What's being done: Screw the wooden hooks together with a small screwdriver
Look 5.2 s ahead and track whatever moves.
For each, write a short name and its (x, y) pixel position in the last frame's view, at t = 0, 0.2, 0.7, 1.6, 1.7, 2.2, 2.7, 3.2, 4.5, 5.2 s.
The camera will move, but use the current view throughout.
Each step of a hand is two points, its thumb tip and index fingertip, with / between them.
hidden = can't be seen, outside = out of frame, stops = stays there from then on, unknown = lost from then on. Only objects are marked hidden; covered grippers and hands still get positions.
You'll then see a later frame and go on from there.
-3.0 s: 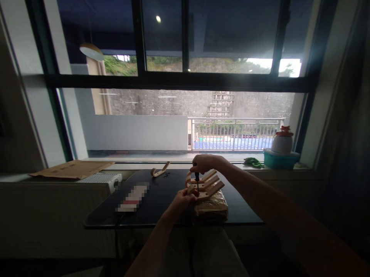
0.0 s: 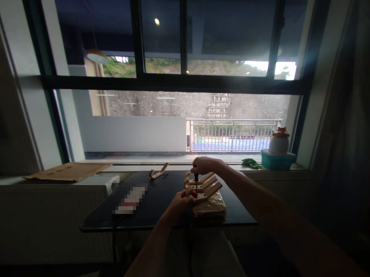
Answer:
small black-handled screwdriver: (196, 178) (196, 178) (196, 178) (197, 178) (198, 178) (195, 179) (196, 175) (196, 166) (197, 165) (200, 164)
wooden hooks on a plastic-wrapped block: (206, 195) (206, 194) (206, 195) (206, 194) (206, 195) (205, 195) (206, 193) (201, 180) (201, 176) (203, 178)
left hand: (195, 200)/(197, 196) (195, 200)/(197, 196) (195, 200)/(197, 196) (195, 200)/(197, 196) (195, 200)/(197, 196) (195, 201)/(197, 196) (199, 198)/(197, 194) (196, 183)/(195, 180) (199, 182)/(197, 180) (198, 184)/(199, 180)
right hand: (192, 175)/(194, 172) (193, 174)/(196, 172) (192, 174)/(194, 172) (193, 173)/(197, 172) (193, 173)/(197, 173) (190, 174)/(191, 171) (192, 173)/(194, 171) (194, 162)/(195, 164) (194, 163)/(197, 165) (198, 162)/(200, 163)

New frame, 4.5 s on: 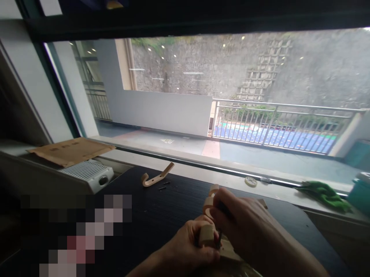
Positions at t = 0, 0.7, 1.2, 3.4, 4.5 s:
small black-handled screwdriver: (221, 219) (231, 218) (229, 214) hidden hidden
wooden hooks on a plastic-wrapped block: (227, 239) (232, 244) (230, 241) (247, 246) (247, 251)
left hand: (219, 260)/(215, 249) (217, 261)/(221, 248) (214, 253)/(220, 237) (201, 210)/(202, 195) outside/(233, 241)
right hand: (215, 208)/(221, 217) (227, 211)/(232, 215) (224, 202)/(236, 216) unknown

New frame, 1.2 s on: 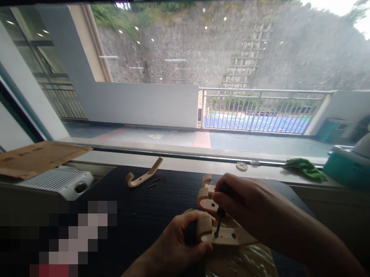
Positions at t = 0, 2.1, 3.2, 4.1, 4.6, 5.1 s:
small black-handled screwdriver: (222, 206) hidden hidden hidden (301, 226) (292, 165)
wooden hooks on a plastic-wrapped block: (225, 229) (242, 232) (242, 236) (240, 232) (244, 240) (240, 230)
left hand: (210, 246)/(215, 228) (193, 204)/(194, 188) (223, 271)/(228, 229) (223, 273)/(226, 225) (201, 253)/(199, 215) (221, 269)/(228, 236)

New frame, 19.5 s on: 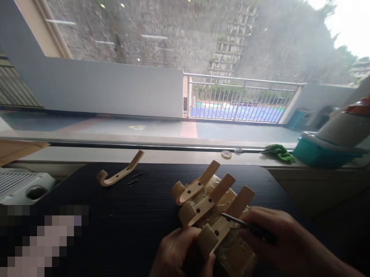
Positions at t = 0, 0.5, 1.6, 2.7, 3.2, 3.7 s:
small black-handled screwdriver: (250, 227) (223, 221) (241, 207) (240, 217) (240, 226) (221, 229)
right hand: (242, 236)/(244, 243) (224, 230)/(225, 232) (244, 216)/(237, 218) (247, 225)/(239, 233) (249, 230)/(255, 242) (234, 228)/(233, 234)

